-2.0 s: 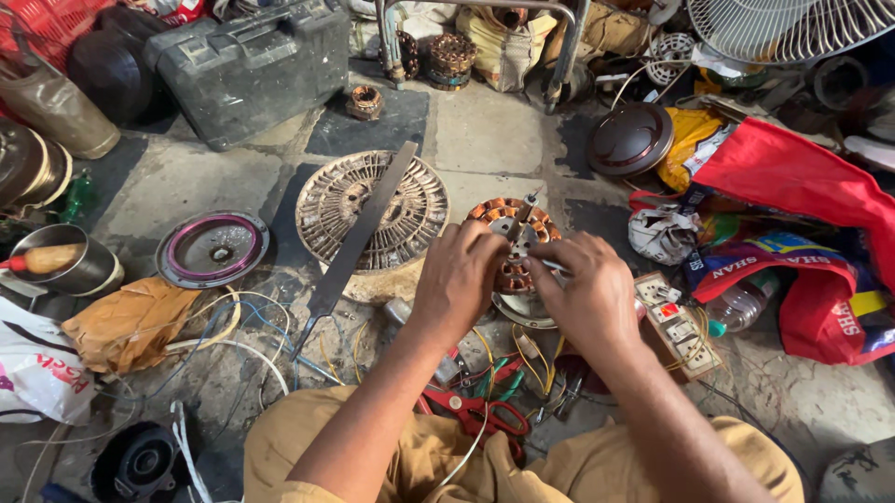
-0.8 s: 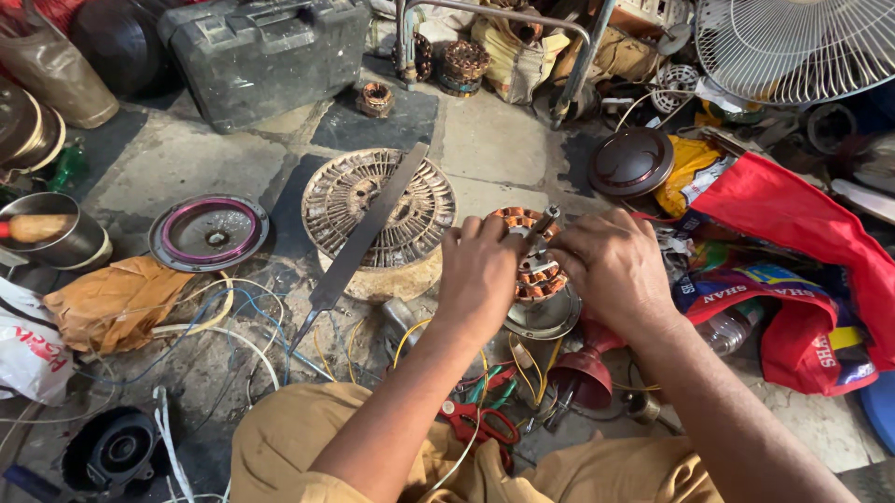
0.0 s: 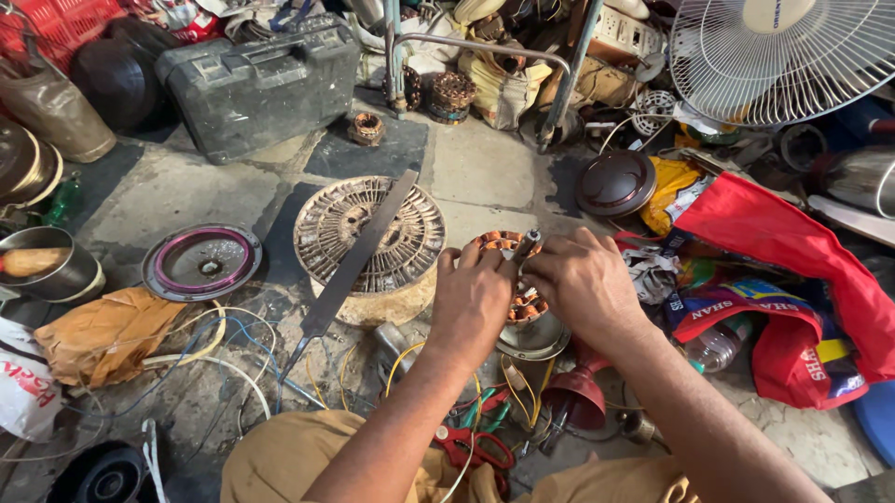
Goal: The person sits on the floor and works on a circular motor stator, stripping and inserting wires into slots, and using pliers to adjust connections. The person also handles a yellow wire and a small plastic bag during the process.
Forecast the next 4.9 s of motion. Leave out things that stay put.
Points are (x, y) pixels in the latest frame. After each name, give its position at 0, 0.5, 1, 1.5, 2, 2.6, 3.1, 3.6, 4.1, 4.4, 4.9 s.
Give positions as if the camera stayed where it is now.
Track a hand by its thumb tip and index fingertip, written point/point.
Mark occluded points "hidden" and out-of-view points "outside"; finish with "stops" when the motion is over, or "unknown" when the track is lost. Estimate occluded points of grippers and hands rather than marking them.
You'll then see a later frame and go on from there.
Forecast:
copper-wound motor stator: (508, 275) (510, 275) (510, 276) (509, 276) (510, 275) (506, 274) (502, 273) (490, 273) (483, 273) (486, 264) (485, 274)
white wire sleeve: hidden (554, 264) (554, 267) (554, 270) (554, 273) (553, 282) (534, 284) (514, 286) (512, 282) (515, 280) (508, 286)
left hand: (501, 285)/(505, 276) (501, 281)/(502, 276) (510, 280)/(496, 257) (511, 279)/(503, 262) (510, 279)/(496, 264) (525, 291)/(527, 264) (500, 290)/(507, 280) (509, 324)/(521, 308) (520, 307)/(519, 298) (523, 309)/(523, 298) (461, 401)/(475, 389)
right hand: (532, 284)/(531, 268) (589, 275)/(597, 259) (540, 277)/(544, 262) (540, 280)/(542, 268) (594, 282)/(602, 267) (585, 290)/(592, 280) (580, 284)/(586, 278) (531, 324)/(528, 312) (546, 316)/(533, 312) (572, 340)/(563, 332) (499, 425)/(499, 420)

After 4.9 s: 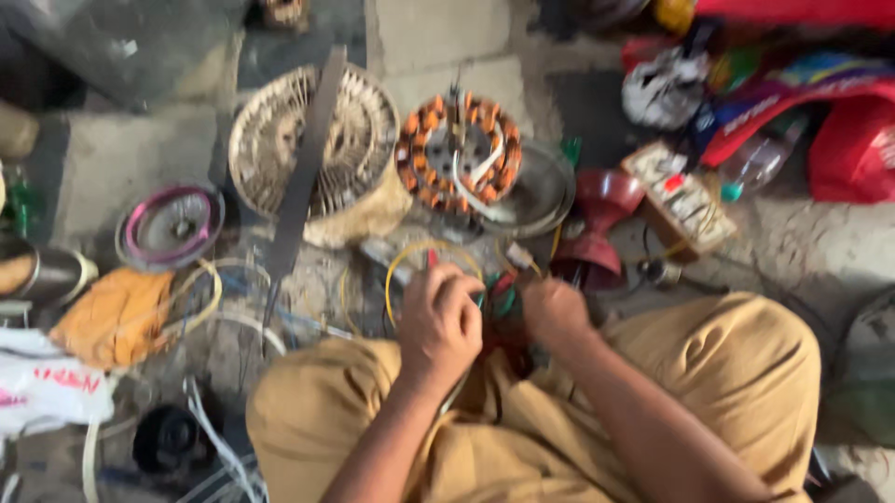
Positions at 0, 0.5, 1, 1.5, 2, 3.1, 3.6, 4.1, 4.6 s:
white wire sleeve: (488, 159) hidden hidden hidden hidden (504, 145) (508, 144) stops
left hand: (468, 293)/(476, 280) (513, 185)/(520, 162) (523, 192)/(514, 179) (525, 181)/(520, 178) (528, 194)/(524, 179) (525, 180)/(527, 159) (533, 184)/(528, 172) (531, 180)/(528, 168) (544, 185)/(532, 165)
right hand: (528, 296)/(527, 291) (526, 310)/(533, 305) (565, 210)/(568, 207) (557, 194)/(554, 190) (543, 179)/(540, 182) (552, 173)/(558, 162) (607, 159)/(607, 145) (572, 163)/(576, 133) (552, 171)/(552, 152)

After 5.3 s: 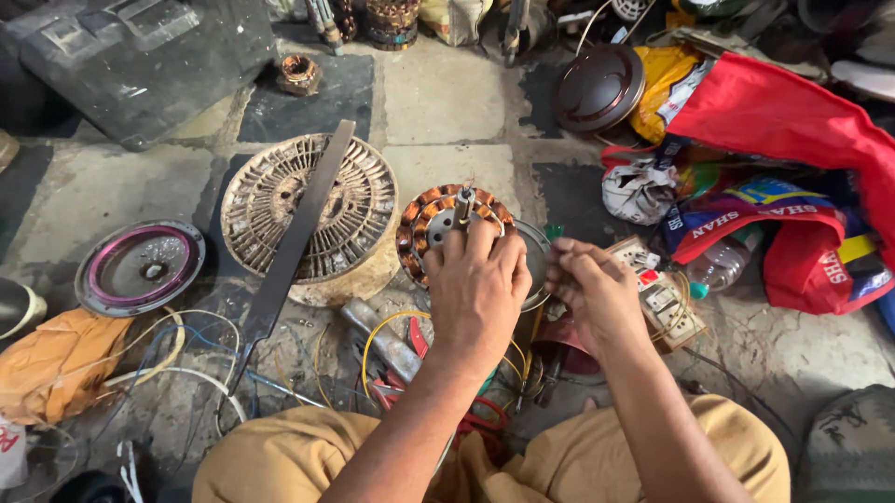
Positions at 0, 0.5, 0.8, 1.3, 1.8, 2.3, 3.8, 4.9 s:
right hand: (568, 258)/(559, 245) (536, 258)/(533, 248) (545, 247)/(543, 244) (532, 255)/(535, 249) (585, 243)/(568, 230) (534, 255)/(541, 246) (536, 252)/(540, 241) (576, 227)/(572, 228)

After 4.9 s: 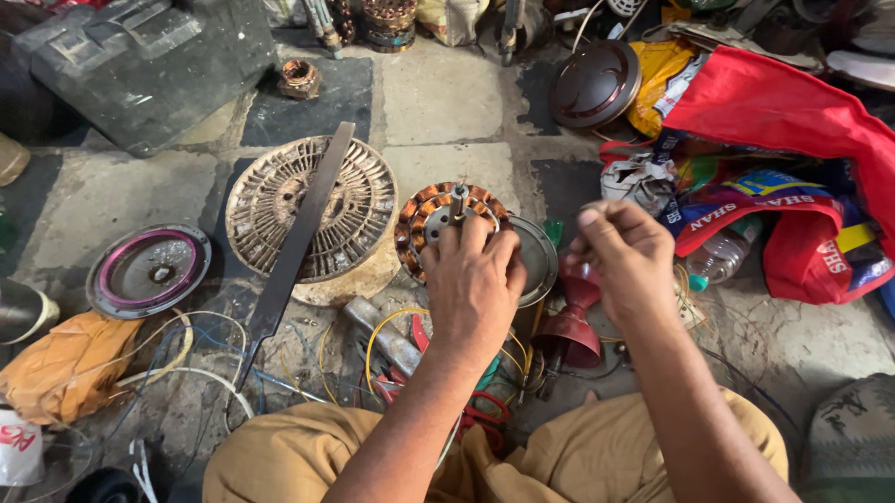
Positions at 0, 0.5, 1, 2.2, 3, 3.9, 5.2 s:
white wire sleeve: (494, 219) (496, 218) hidden hidden (465, 227) (479, 214) (485, 210)
left hand: (521, 261)/(510, 246) (514, 256)/(516, 240) (519, 250)/(510, 246) (486, 236)/(480, 231) (462, 319)/(474, 287) (488, 263)/(489, 245) (502, 259)/(497, 249)
right hand: (575, 223)/(571, 224) (533, 243)/(531, 245) (556, 248)/(551, 233) (521, 313)/(521, 298) (495, 242)/(498, 240) (514, 249)/(520, 243) (519, 261)/(525, 255)

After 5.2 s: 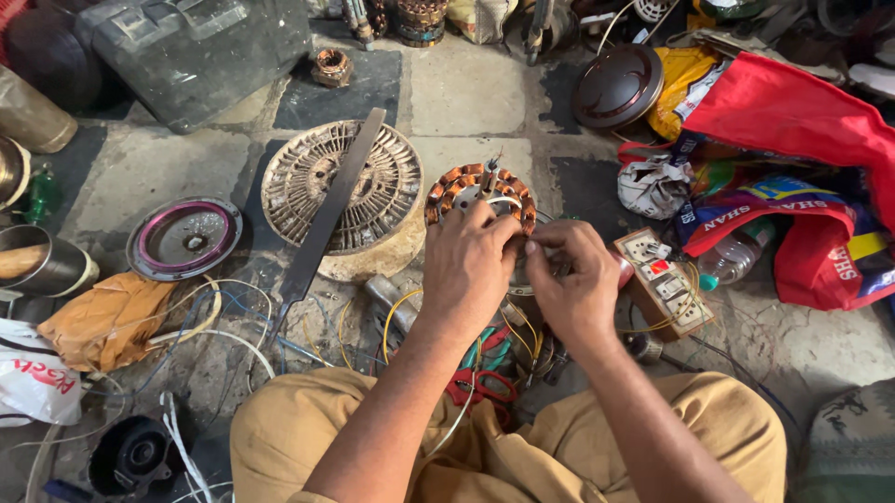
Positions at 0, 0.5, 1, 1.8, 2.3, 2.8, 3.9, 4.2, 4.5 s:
right hand: (534, 250)/(541, 245) (551, 241)/(550, 217) (554, 234)/(543, 240) (556, 248)/(563, 226) (554, 247)/(559, 235) (556, 244)/(563, 231) (559, 250)/(566, 231) (544, 235)/(545, 236) (551, 251)/(558, 237)

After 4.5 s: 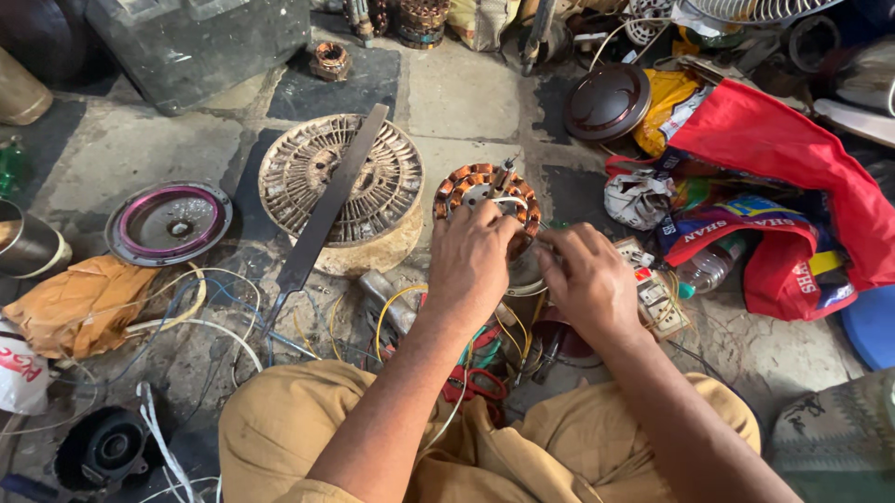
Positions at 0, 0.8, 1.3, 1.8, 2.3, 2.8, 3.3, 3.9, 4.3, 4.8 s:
left hand: (506, 240)/(516, 229) (518, 243)/(513, 240) (516, 242)/(514, 238) (504, 240)/(514, 229) (500, 240)/(512, 222) (501, 240)/(508, 223) (493, 248)/(509, 226) (481, 239)/(492, 227) (466, 235)/(457, 216) (482, 224)/(477, 208)
right hand: (543, 255)/(550, 241) (541, 251)/(541, 250) (542, 253)/(546, 243) (538, 236)/(540, 243) (531, 253)/(539, 237) (535, 249)/(534, 233) (527, 248)/(529, 237) (515, 248)/(517, 235) (521, 244)/(521, 228) (505, 225)/(501, 204)

